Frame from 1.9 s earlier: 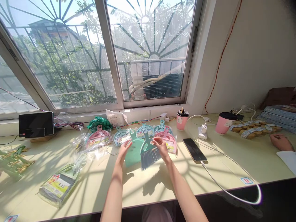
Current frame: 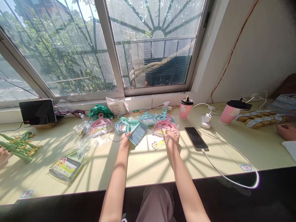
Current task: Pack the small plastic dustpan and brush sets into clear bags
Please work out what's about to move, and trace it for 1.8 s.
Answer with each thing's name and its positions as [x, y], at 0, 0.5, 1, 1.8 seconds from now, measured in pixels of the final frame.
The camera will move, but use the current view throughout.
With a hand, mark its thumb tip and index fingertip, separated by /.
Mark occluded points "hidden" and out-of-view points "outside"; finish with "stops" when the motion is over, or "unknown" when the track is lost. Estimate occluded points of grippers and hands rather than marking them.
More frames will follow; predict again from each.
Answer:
teal plastic dustpan: [135, 131] [135, 131] [147, 131] [141, 128]
small teal hand brush: [137, 132] [137, 132] [148, 133] [142, 129]
colorful paper label card: [159, 144] [158, 133] [150, 139] [145, 132]
left hand: [135, 129]/[131, 128] [134, 127]/[132, 127] [146, 133]/[144, 129] [142, 134]/[139, 125]
right hand: [161, 131]/[166, 133] [163, 124]/[163, 128] [151, 125]/[155, 132] [149, 130]/[151, 124]

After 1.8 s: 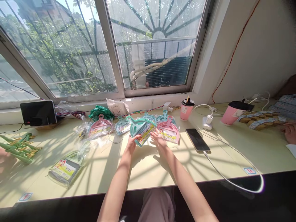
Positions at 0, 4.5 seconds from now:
teal plastic dustpan: [141, 129] [152, 125]
small teal hand brush: [143, 131] [153, 126]
colorful paper label card: [145, 134] [155, 129]
left hand: [143, 135]/[139, 126] [134, 138]/[134, 133]
right hand: [150, 132]/[152, 126] [156, 129]/[157, 126]

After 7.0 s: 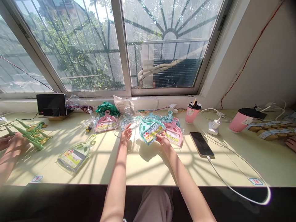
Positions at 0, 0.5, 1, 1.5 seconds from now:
teal plastic dustpan: [150, 129] [146, 133] [148, 129] [148, 129]
small teal hand brush: [151, 130] [147, 135] [149, 131] [149, 131]

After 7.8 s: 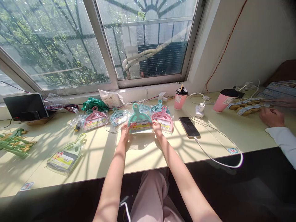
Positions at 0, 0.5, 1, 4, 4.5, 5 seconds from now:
left hand: [135, 122]/[134, 122] [134, 122]/[132, 118] [137, 125]/[137, 122] [140, 129]/[136, 115] unknown

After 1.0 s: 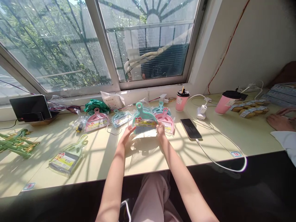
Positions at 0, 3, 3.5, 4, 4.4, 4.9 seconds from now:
teal plastic dustpan: [144, 120] [141, 124] [141, 123] [141, 123] [135, 120] [137, 120]
small teal hand brush: [144, 123] [142, 125] [142, 125] [142, 125] [137, 122] [139, 122]
colorful paper label card: [145, 123] [144, 128] [144, 128] [144, 128] [138, 124] [140, 123]
clear plastic bag: [144, 122] [142, 124] [142, 123] [142, 122] [136, 118] [138, 118]
left hand: [138, 126]/[138, 123] [141, 130]/[137, 117] unknown
right hand: [152, 120]/[153, 119] [153, 122]/[153, 122] [151, 121]/[152, 124] [149, 121]/[150, 120] [143, 123]/[145, 124] [140, 125]/[143, 126]

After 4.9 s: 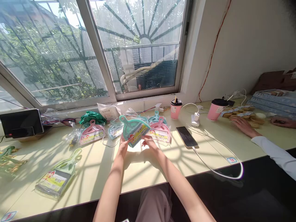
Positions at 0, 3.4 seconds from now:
teal plastic dustpan: [134, 131] [148, 126]
small teal hand brush: [136, 133] [149, 127]
colorful paper label card: [137, 134] [151, 129]
clear plastic bag: [135, 129] [148, 123]
left hand: [133, 137]/[127, 127] [138, 124]/[143, 123]

